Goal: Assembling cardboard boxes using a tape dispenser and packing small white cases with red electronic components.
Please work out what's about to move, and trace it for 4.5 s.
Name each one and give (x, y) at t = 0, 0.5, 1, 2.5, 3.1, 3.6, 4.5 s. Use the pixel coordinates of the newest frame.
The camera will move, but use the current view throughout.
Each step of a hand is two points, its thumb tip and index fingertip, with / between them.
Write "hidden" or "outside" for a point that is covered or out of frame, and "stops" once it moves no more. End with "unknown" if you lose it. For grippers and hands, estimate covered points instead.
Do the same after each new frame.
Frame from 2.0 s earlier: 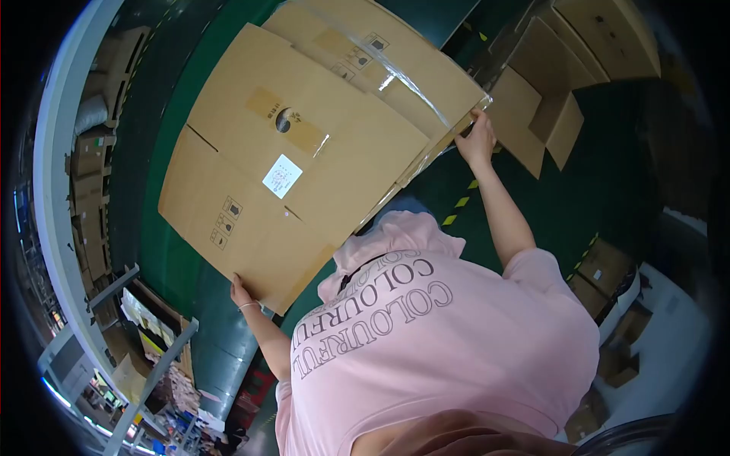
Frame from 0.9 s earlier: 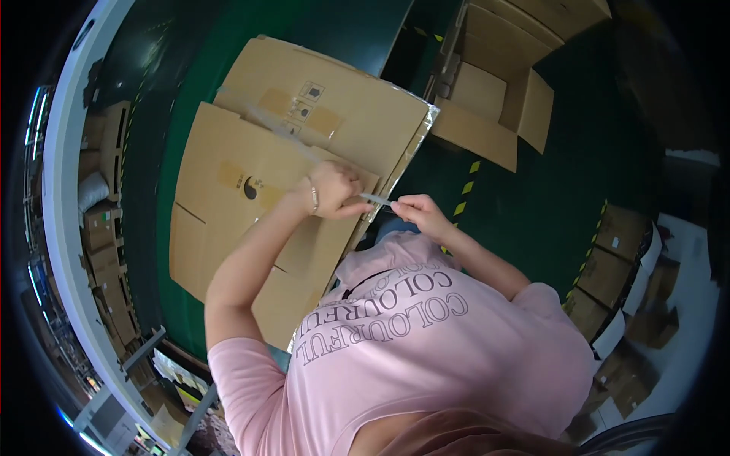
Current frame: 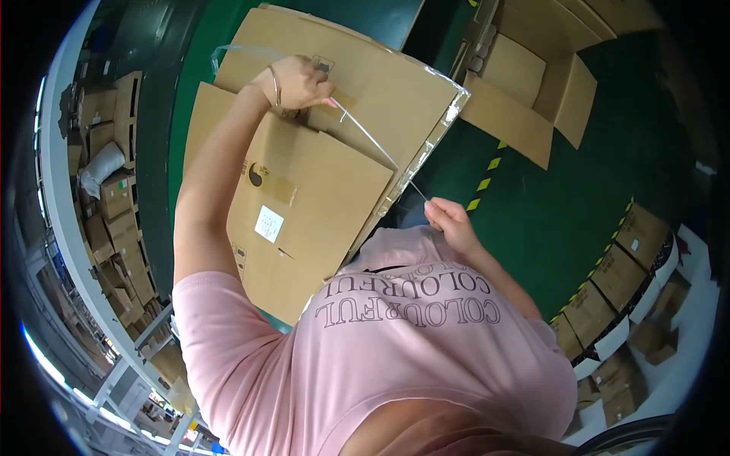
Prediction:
brown cardboard box: (285, 205) (285, 205) (268, 210) (270, 416) (260, 403) (265, 445) (261, 444)
loose strip of clear tape: (374, 141) (402, 88) (325, 64) hidden hidden hidden hidden
left hand: (332, 101)/(314, 89) (310, 66)/(310, 41) (286, 308)/(295, 304) (334, 412)/(337, 424) (251, 432)/(248, 435) (261, 434)/(256, 437) (258, 445)/(261, 445)
right hand: (427, 203)/(433, 222) (470, 140)/(470, 138) (327, 125)/(321, 101) (258, 377)/(251, 371) (291, 340)/(281, 334) (269, 453)/(249, 435) (243, 428)/(242, 425)

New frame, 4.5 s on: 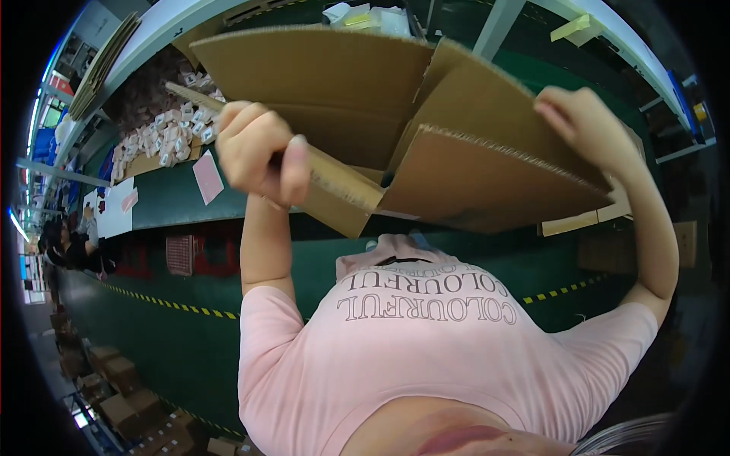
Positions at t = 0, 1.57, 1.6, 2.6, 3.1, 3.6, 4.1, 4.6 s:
brown cardboard box: (411, 142) (374, 128) (376, 128) (420, 120) (432, 132) (379, 149) (316, 200) (317, 217)
left hand: (296, 132)/(281, 147) (303, 65)/(296, 72) (303, 68)/(298, 71) (334, 192)/(327, 177) (456, 196)/(471, 156) (394, 89)/(379, 63) (270, 168)/(265, 170) (251, 198)/(248, 201)
right hand: (543, 107)/(545, 107) (485, 114)/(475, 81) (490, 148)/(474, 103) (418, 45)/(424, 3) (468, 159)/(465, 129) (404, 245)/(409, 179) (350, 248)/(330, 222) (345, 262)/(385, 213)

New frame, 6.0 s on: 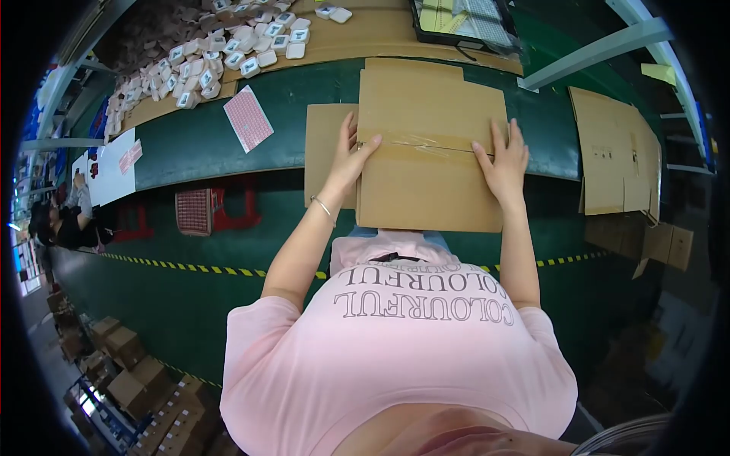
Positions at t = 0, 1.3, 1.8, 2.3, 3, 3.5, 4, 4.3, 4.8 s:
blue and orange tape dispenser: hidden hidden (468, 146) (465, 145) (495, 146) stops
left hand: (377, 134)/(358, 113) (387, 144)/(363, 112) (393, 139)/(365, 106) (429, 134)/(432, 133) (285, 141)/(287, 143) (280, 140)/(283, 141) (323, 151)/(323, 156) (363, 159)/(363, 162) (398, 94)/(370, 71)

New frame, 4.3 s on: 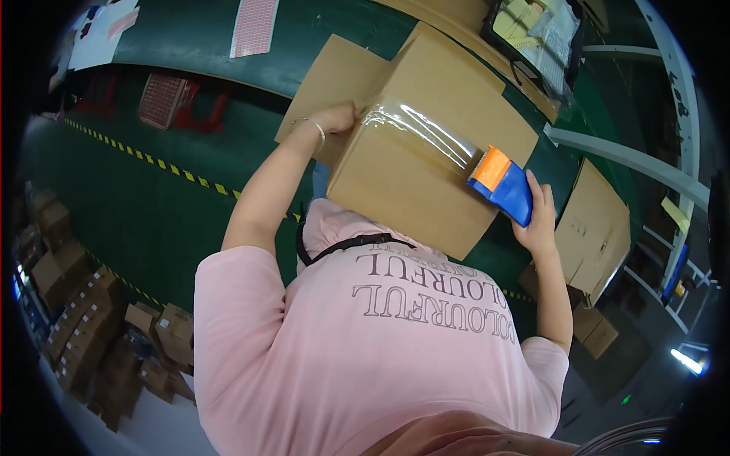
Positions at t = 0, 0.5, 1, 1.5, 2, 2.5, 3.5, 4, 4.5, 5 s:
brown cardboard box: (422, 139) (422, 139) (426, 153) (428, 160) (435, 140) (431, 143) (416, 159) (404, 154) (465, 141) (460, 139)
blue and orange tape dispenser: (502, 184) (496, 182) (524, 228) (475, 203) (482, 180) hidden hidden hidden hidden hidden
left hand: (359, 118)/(357, 119) (441, 81)/(426, 41) (436, 93)/(423, 48) (480, 167)/(495, 128) (488, 144)/(501, 107) (474, 131)/(481, 102) (372, 149)/(362, 125) (364, 351)/(328, 344) (329, 228)/(331, 191) (391, 306)/(425, 281)
right hand: (514, 207)/(529, 171) (511, 214)/(525, 172) (540, 252)/(549, 217) (476, 220)/(492, 194) (482, 195)/(485, 178) unknown

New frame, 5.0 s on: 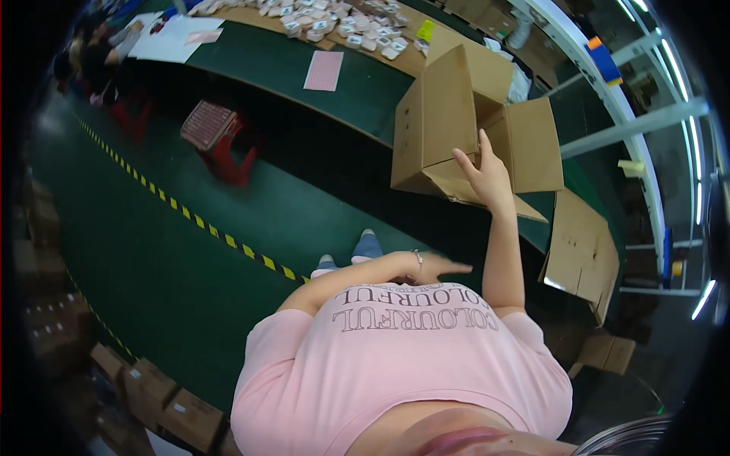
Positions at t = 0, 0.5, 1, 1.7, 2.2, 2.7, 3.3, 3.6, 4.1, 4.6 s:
brown cardboard box: (473, 131) (456, 178) (483, 189) (428, 111) (445, 109) (415, 104) (435, 109) (427, 106) stops
left hand: (440, 291)/(464, 265) (353, 178)/(347, 165) (469, 225)/(483, 179) (394, 204)/(382, 179) (450, 88)/(447, 67) (356, 126)/(364, 90) (349, 127)/(356, 96) (254, 127)/(263, 122) (207, 84)/(210, 77) (191, 48)/(195, 41)
right hand: (461, 152)/(481, 135) (513, 241)/(515, 244) (545, 247)/(544, 240) (552, 93)/(539, 94) (534, 139)/(538, 129) (500, 135)/(504, 128) (516, 147)/(522, 140) (290, 84)/(290, 72) (275, 88)/(277, 83) (238, 84)/(247, 66)

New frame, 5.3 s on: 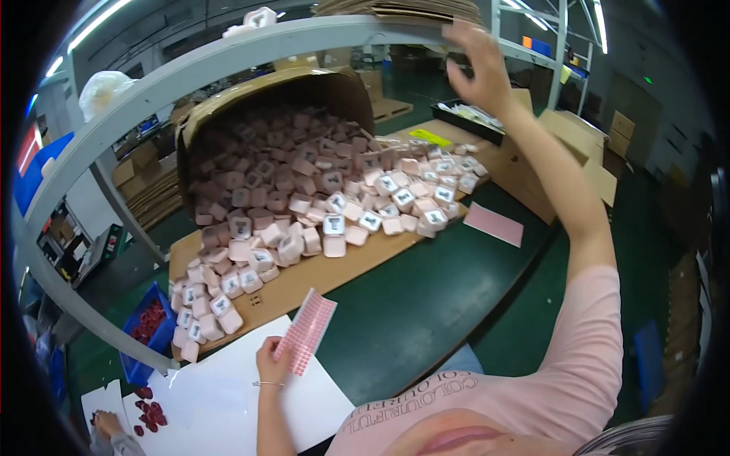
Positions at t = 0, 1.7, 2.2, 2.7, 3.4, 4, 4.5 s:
flat brown cardboard divider sheet: hidden (409, 304) (422, 308) (424, 306) (419, 304) (402, 307) (395, 322)
small pinkish-white hinged case: hidden (435, 217) (428, 217) (398, 163) (430, 240) (426, 241) hidden
left hand: (289, 347)/(283, 343) (372, 355)/(363, 320) (413, 376)/(411, 340) (413, 372)/(410, 337) (414, 359)/(409, 323) (394, 362)/(385, 328) (348, 369)/(335, 346)
right hand: (454, 58)/(450, 35) (431, 229)/(435, 204) (419, 229)/(425, 206) (392, 177)/(395, 153) (494, 233)/(503, 220) (434, 252)/(431, 231) (391, 182)/(387, 164)

